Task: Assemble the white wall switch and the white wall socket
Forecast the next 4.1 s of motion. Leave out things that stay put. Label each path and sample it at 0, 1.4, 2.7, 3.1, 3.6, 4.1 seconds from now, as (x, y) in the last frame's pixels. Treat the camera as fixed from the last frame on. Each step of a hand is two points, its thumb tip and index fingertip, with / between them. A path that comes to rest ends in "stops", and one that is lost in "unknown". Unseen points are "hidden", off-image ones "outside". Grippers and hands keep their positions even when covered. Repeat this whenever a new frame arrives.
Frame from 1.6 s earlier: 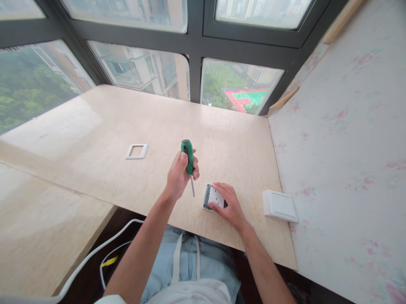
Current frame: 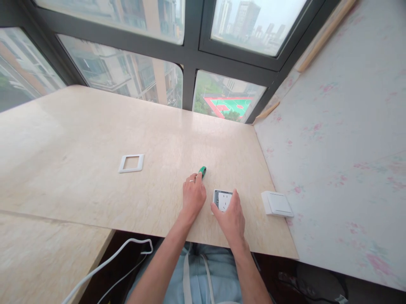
green-handled screwdriver: (201, 174) (197, 184) stops
left hand: (200, 184)/(202, 172) (220, 218)/(216, 189) stops
right hand: (214, 202)/(234, 189) (224, 216)/(218, 195) (228, 213)/(221, 202) (229, 213)/(218, 199) stops

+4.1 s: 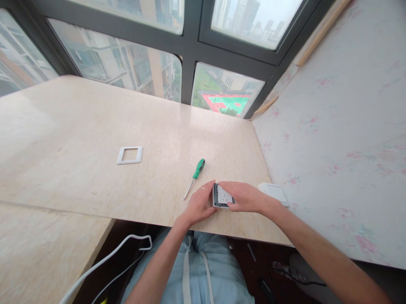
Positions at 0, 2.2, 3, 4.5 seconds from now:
white square cover frame: (130, 155) (151, 150) (228, 175) (226, 193)
right hand: (228, 203)/(217, 189) (160, 163)/(159, 161) (231, 188)/(234, 187) (228, 208)/(229, 182)

